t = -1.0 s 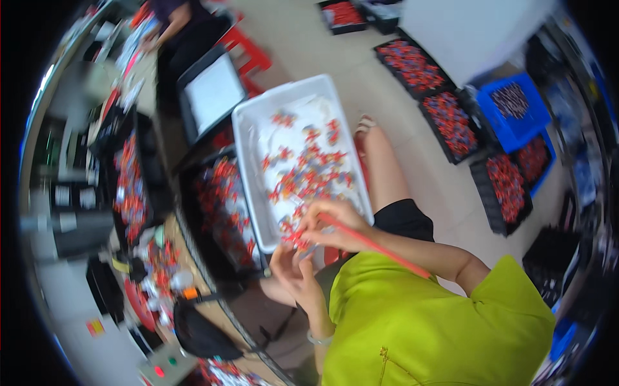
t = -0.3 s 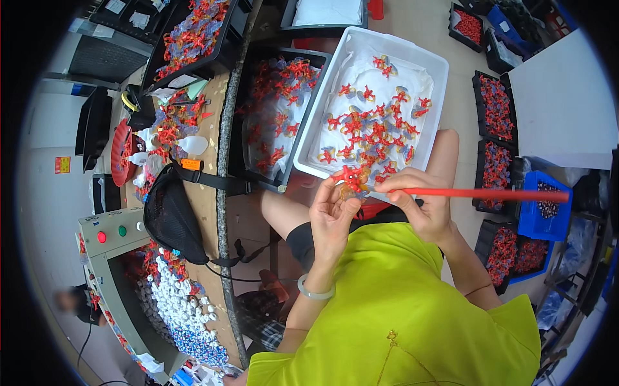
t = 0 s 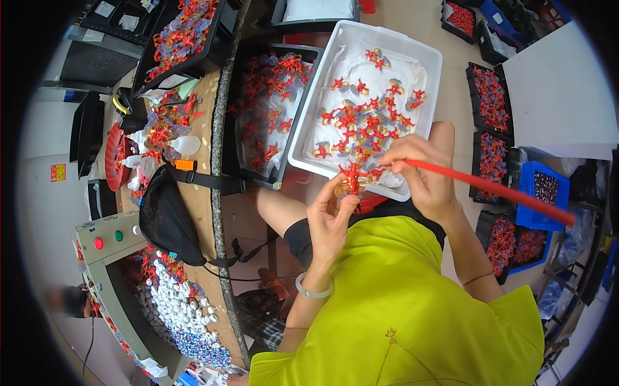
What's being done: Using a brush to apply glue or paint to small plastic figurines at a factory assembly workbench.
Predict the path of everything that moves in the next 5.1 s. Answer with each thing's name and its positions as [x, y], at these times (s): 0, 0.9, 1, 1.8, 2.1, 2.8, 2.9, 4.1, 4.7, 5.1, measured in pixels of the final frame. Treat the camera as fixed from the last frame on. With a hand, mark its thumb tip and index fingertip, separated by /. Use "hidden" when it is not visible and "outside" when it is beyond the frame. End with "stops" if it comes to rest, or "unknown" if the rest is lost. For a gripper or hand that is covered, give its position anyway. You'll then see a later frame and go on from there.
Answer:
long red-handled brush: [469, 180] [463, 182] [469, 168] [465, 201] [461, 228] [474, 203] [478, 183] [427, 209] [435, 205] [442, 188]
red winged plastic figurine: [351, 179] [349, 184] [350, 182] [344, 184] [342, 186] [345, 187] [345, 186] [357, 187] [357, 190] [275, 120]
left hand: [356, 196]/[346, 174] [364, 199]/[342, 174] [366, 198]/[341, 174] [363, 196]/[338, 174] [362, 198]/[334, 175] [364, 199]/[337, 175] [363, 199]/[337, 175] [369, 201]/[340, 177] [357, 197]/[360, 193] [275, 125]/[285, 129]
right hand: [393, 162]/[389, 161] [387, 200]/[389, 196] [389, 197]/[389, 192] [383, 204]/[382, 199] [376, 213]/[376, 203] [384, 210]/[385, 203] [384, 203]/[386, 199] [367, 185]/[388, 176] [368, 177]/[393, 167] [397, 153]/[410, 154]

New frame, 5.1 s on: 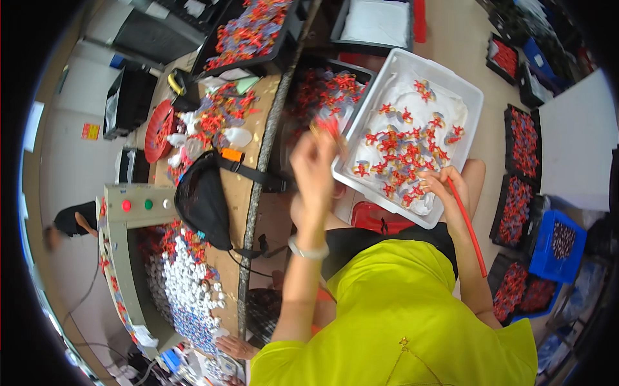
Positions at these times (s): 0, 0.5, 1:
long red-handled brush: [465, 217] [486, 223] [487, 231]
left hand: [327, 134]/[335, 140] [246, 49]/[237, 39] [326, 140]/[320, 128]
right hand: [431, 179]/[441, 182] [461, 186]/[466, 192] [462, 192]/[470, 201]

